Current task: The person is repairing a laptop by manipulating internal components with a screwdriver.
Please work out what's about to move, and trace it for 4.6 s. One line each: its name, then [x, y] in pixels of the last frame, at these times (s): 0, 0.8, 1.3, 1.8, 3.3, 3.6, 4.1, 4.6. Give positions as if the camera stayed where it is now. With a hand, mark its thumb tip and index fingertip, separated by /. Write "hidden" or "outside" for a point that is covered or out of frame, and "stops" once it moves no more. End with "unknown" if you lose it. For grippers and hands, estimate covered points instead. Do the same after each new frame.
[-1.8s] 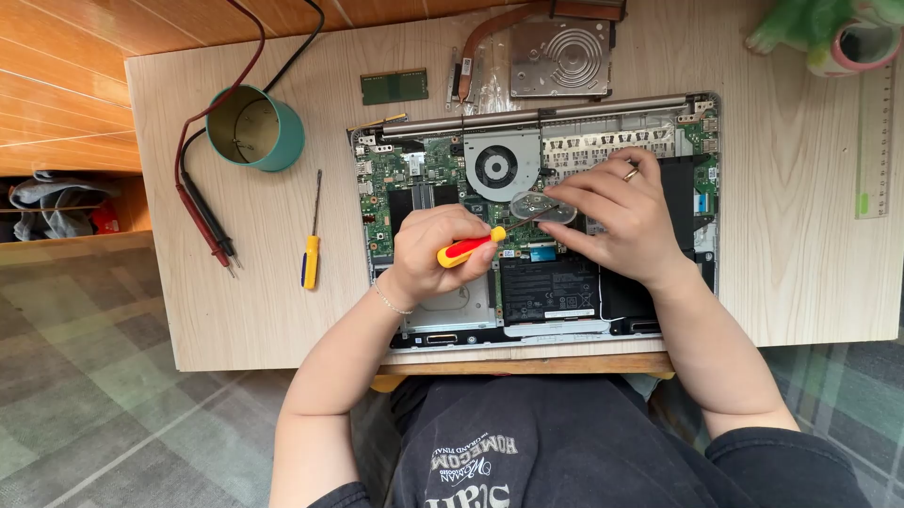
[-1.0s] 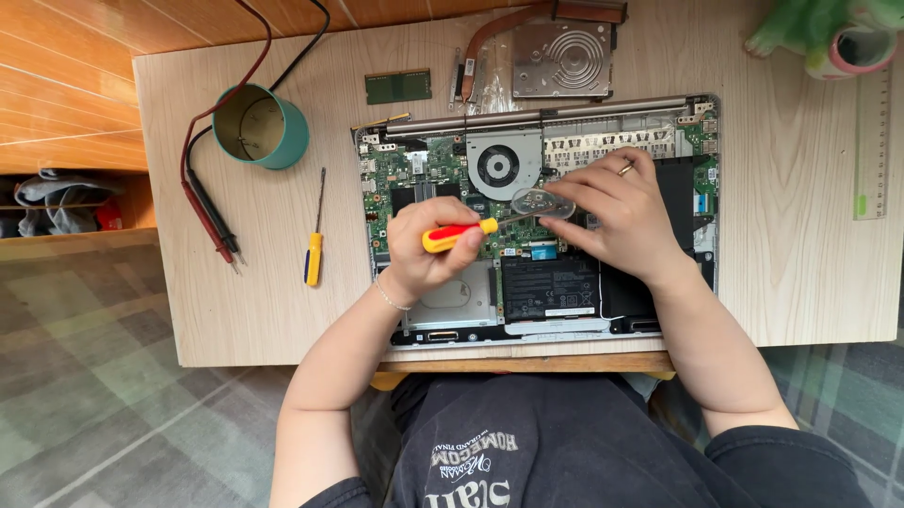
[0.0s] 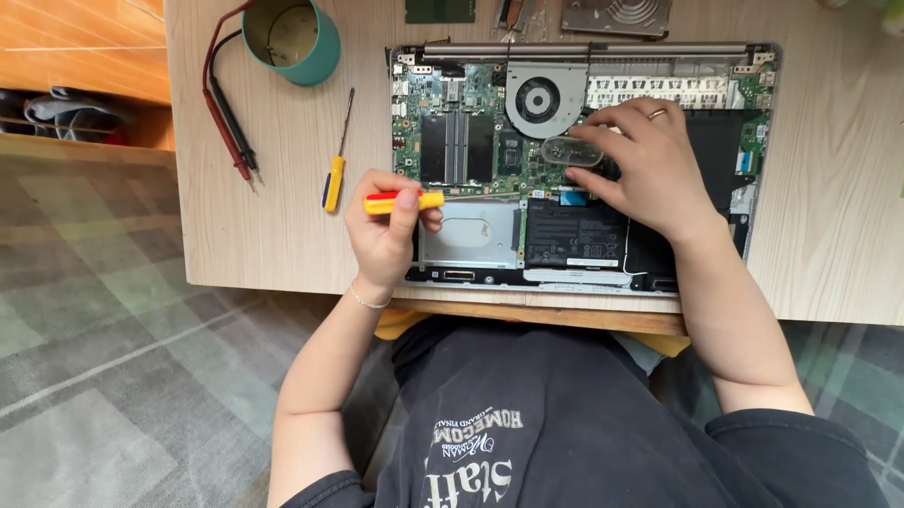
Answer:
red and yellow screwdriver: [424, 200] [449, 193] [469, 192] [461, 186] [475, 187] [453, 176] [415, 203] [422, 206]
left hand: [410, 194]/[410, 190] [446, 195]/[444, 184] [478, 203]/[467, 184] [462, 190]/[457, 179] [481, 194]/[470, 179] [448, 174]/[448, 167] [402, 195]/[406, 195] [414, 199]/[417, 199]
right hand: [573, 175]/[577, 137] [577, 186]/[584, 154] [568, 165]/[574, 129] [560, 165]/[568, 138] [564, 174]/[574, 139] [563, 174]/[572, 139] [543, 226]/[536, 212] [510, 262]/[500, 242]

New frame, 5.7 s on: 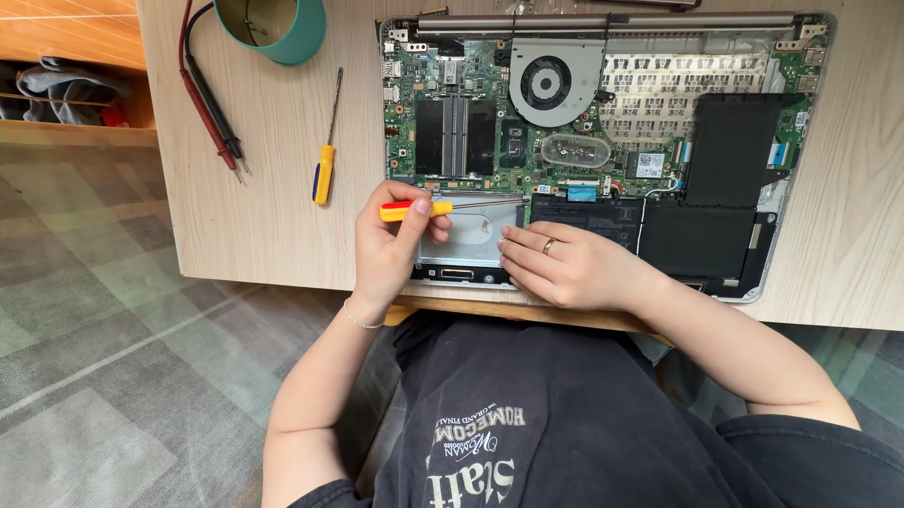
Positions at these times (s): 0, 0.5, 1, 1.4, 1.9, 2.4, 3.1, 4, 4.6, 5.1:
red and yellow screwdriver: [432, 209] [435, 211] [437, 211] [436, 209] [435, 208] [431, 209] [434, 214] [439, 215] [433, 232] [410, 227]
left hand: [423, 202]/[426, 202] [426, 205]/[429, 205] [428, 206]/[431, 204] [428, 204]/[429, 202] [425, 203]/[427, 201] [422, 202]/[426, 203] [425, 209]/[428, 205] [433, 212]/[433, 207] [430, 234]/[427, 226] [406, 232]/[401, 219]
right hand: [524, 268]/[513, 257] [538, 228]/[528, 202] [534, 229]/[529, 196] [545, 217]/[542, 206] [538, 227]/[528, 207] [559, 207]/[553, 197] [545, 216]/[533, 201] [544, 212]/[517, 194] [542, 215]/[527, 195] [532, 224]/[526, 196]

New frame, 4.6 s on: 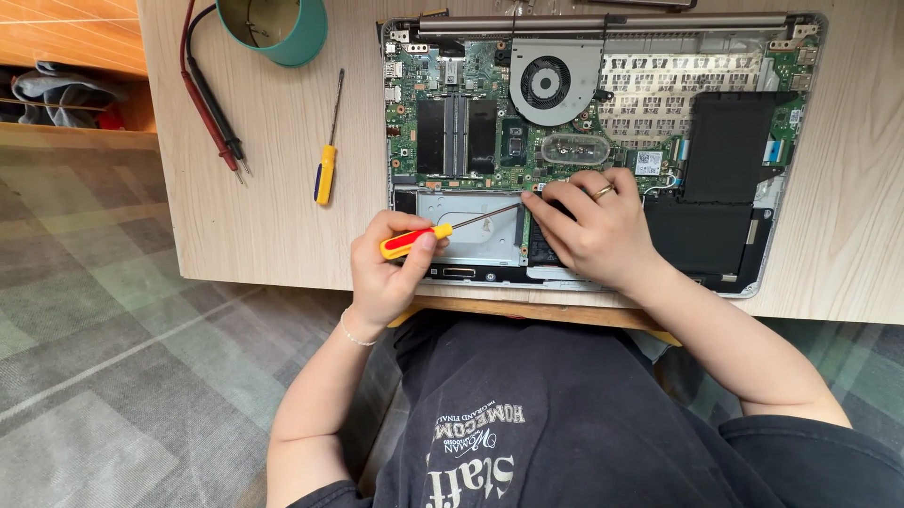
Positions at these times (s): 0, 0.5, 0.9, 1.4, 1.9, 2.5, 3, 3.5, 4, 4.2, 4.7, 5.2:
red and yellow screwdriver: [432, 234] [410, 230] [403, 226] [405, 226] [470, 233] [482, 240] [513, 244] hidden hidden hidden hidden hidden
left hand: [430, 236]/[426, 228] [406, 234]/[400, 221] [396, 227]/[394, 216] [400, 229]/[397, 218] [482, 240]/[467, 226] [495, 248]/[478, 232] [500, 280]/[498, 264] [554, 267]/[552, 247] [582, 236]/[601, 160] [580, 254]/[628, 219] [573, 270]/[596, 258] [566, 267]/[601, 240]
right hand: [541, 217]/[526, 197] [530, 226]/[525, 198] [537, 219]/[527, 199] [518, 268]/[506, 243] [517, 269]/[511, 241] [518, 269]/[510, 240] [517, 274]/[520, 251] [519, 288]/[516, 256] [515, 304]/[511, 255] [507, 291]/[500, 248] [509, 293]/[504, 252] [510, 288]/[517, 242]

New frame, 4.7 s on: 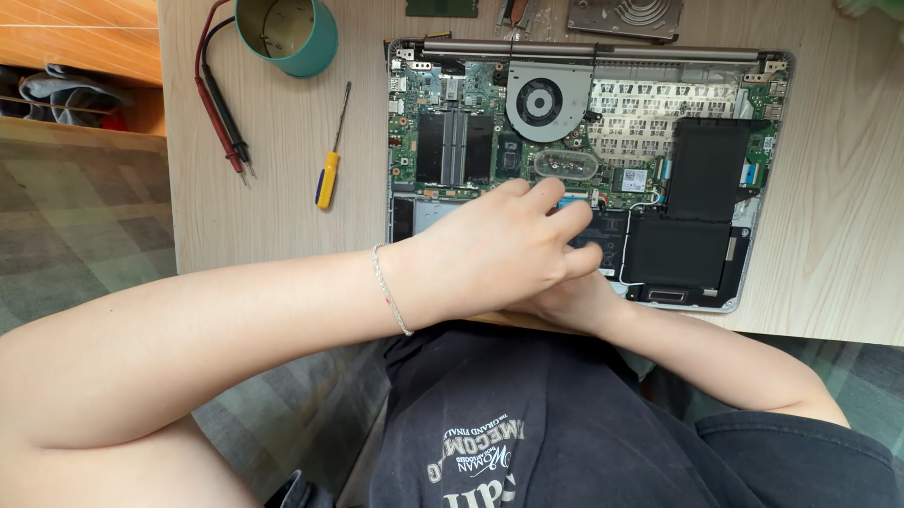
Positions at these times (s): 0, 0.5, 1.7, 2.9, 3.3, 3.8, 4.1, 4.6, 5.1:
left hand: [555, 266]/[576, 252] [550, 264]/[582, 238] [546, 214]/[543, 168] [531, 216]/[518, 204] [523, 262]/[521, 248] [518, 220]/[508, 217] [514, 235]/[510, 221] [522, 217]/[519, 206] [524, 233]/[522, 232]

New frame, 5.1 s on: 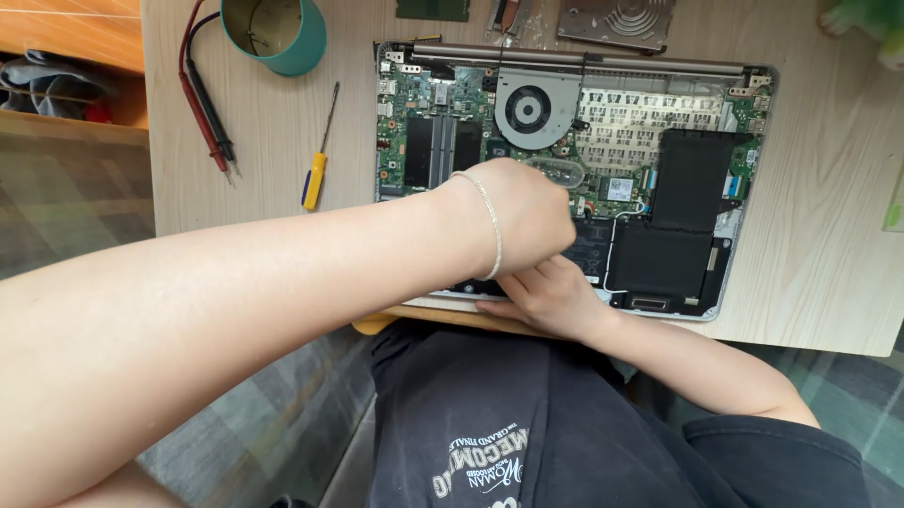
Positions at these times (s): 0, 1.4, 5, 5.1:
red and yellow screwdriver: hidden [386, 187] [382, 202] [382, 206]
left hand: [520, 243]/[518, 241] [390, 190]/[394, 162] [401, 195]/[396, 170] [401, 199]/[399, 171]
right hand: [481, 301]/[494, 262] [519, 311]/[512, 253] unknown

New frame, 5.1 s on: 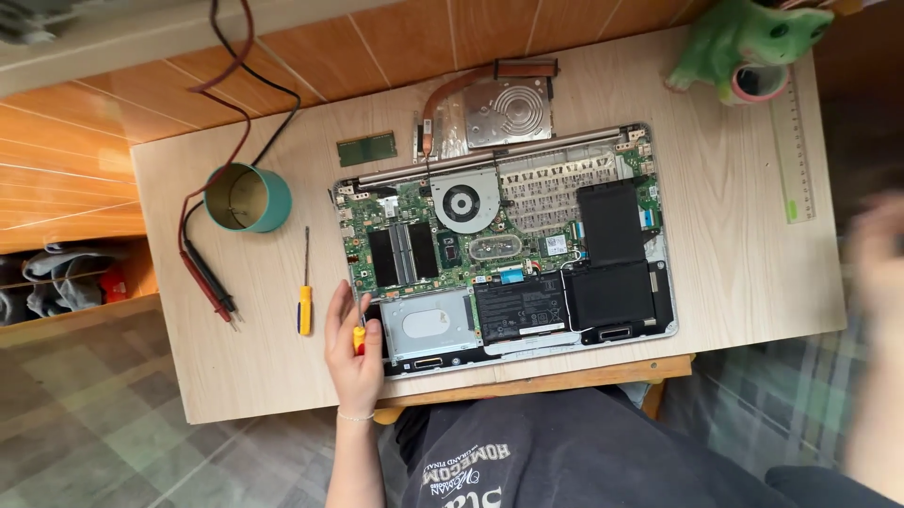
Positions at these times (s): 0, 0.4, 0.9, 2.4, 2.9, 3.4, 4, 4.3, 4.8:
red and yellow screwdriver: [359, 330] [354, 307] [439, 142] [340, 146] [343, 132] [349, 128] [347, 120] [365, 110] [368, 114]
copper heat pipe with heatsink: [470, 75] [470, 75] [468, 109] [412, 117] [412, 114] [405, 98] [412, 89] [428, 99] [422, 92]
silver hard drive: [507, 113] [507, 113] [511, 140] [493, 134] [491, 142] stops
green RAM stick: [366, 148] [366, 148] [366, 148] [366, 148] [360, 177] [355, 186] stops
left hand: [374, 320]/[367, 295] [367, 298]/[363, 278] [441, 151]/[437, 143] [361, 152]/[345, 144] [361, 133]/[350, 128] [357, 130]/[346, 114] [361, 119]/[350, 109] [380, 116]/[375, 125] [374, 124]/[366, 109]
right hand: [849, 253]/[858, 243] [616, 185]/[618, 164] [525, 166]/[552, 102] [521, 146]/[553, 130] [602, 223]/[629, 209] [618, 258]/[641, 246] [636, 286]/[660, 270] [583, 342]/[614, 289] [565, 358]/[586, 296]

